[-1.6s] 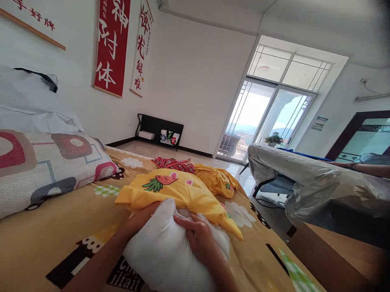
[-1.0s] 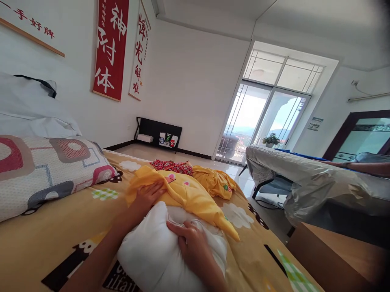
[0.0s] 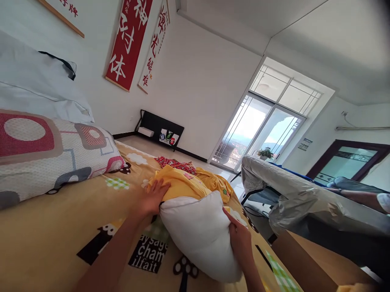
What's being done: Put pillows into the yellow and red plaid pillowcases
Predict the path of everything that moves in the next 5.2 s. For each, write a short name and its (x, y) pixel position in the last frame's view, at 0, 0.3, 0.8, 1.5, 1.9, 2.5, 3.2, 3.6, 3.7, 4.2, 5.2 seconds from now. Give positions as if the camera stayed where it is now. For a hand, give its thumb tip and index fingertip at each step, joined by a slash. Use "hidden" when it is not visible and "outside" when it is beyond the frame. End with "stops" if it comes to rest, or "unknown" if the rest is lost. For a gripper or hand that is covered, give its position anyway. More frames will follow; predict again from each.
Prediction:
white pillow insert: (200, 235) (208, 235) (191, 232) (211, 236) (198, 224) (201, 219) (197, 220) (196, 219) (194, 218) (194, 220) (188, 224)
yellow pineapple-print pillowcase: (183, 185) (187, 178) (185, 180) (192, 188) (185, 180) (186, 180) (185, 180) (183, 181) (180, 180) (180, 181) (180, 186)
left hand: (158, 204)/(170, 184) (177, 197)/(183, 191) (177, 197)/(178, 194) (201, 218)/(191, 217) (172, 199)/(175, 192) (173, 195)/(176, 199) (165, 194)/(170, 194) (166, 189)/(168, 189) (161, 185)/(163, 185) (167, 196)/(171, 192) (163, 205)/(163, 208)
right hand: (231, 222)/(223, 210) (238, 227)/(233, 214) (199, 218)/(188, 201) (218, 208)/(212, 205) (200, 224)/(203, 202) (191, 205)/(187, 202) (183, 220)/(182, 203) (177, 225)/(170, 203) (175, 224)/(168, 202) (173, 217)/(172, 198) (186, 237)/(186, 215)

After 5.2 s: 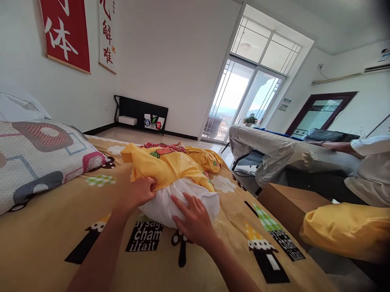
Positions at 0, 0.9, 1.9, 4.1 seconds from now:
white pillow insert: (178, 203) (160, 215) outside hidden
yellow pineapple-print pillowcase: (165, 169) (155, 171) (315, 227) (212, 177)
left hand: (151, 191)/(150, 194) (181, 177)/(186, 176) (173, 178)/(167, 172) (172, 203)/(177, 210)
right hand: (178, 214)/(174, 195) (153, 234)/(150, 220) outside unknown

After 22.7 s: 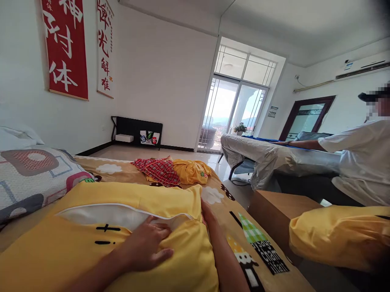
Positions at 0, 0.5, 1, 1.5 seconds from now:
yellow pineapple-print pillowcase: (125, 239) (124, 259) (130, 261) (132, 262)
left hand: (173, 253)/(173, 245) (116, 202)/(126, 195) (68, 212)/(74, 214) (47, 230)/(42, 244)
right hand: (198, 193)/(196, 199) (192, 175)/(192, 177) unknown

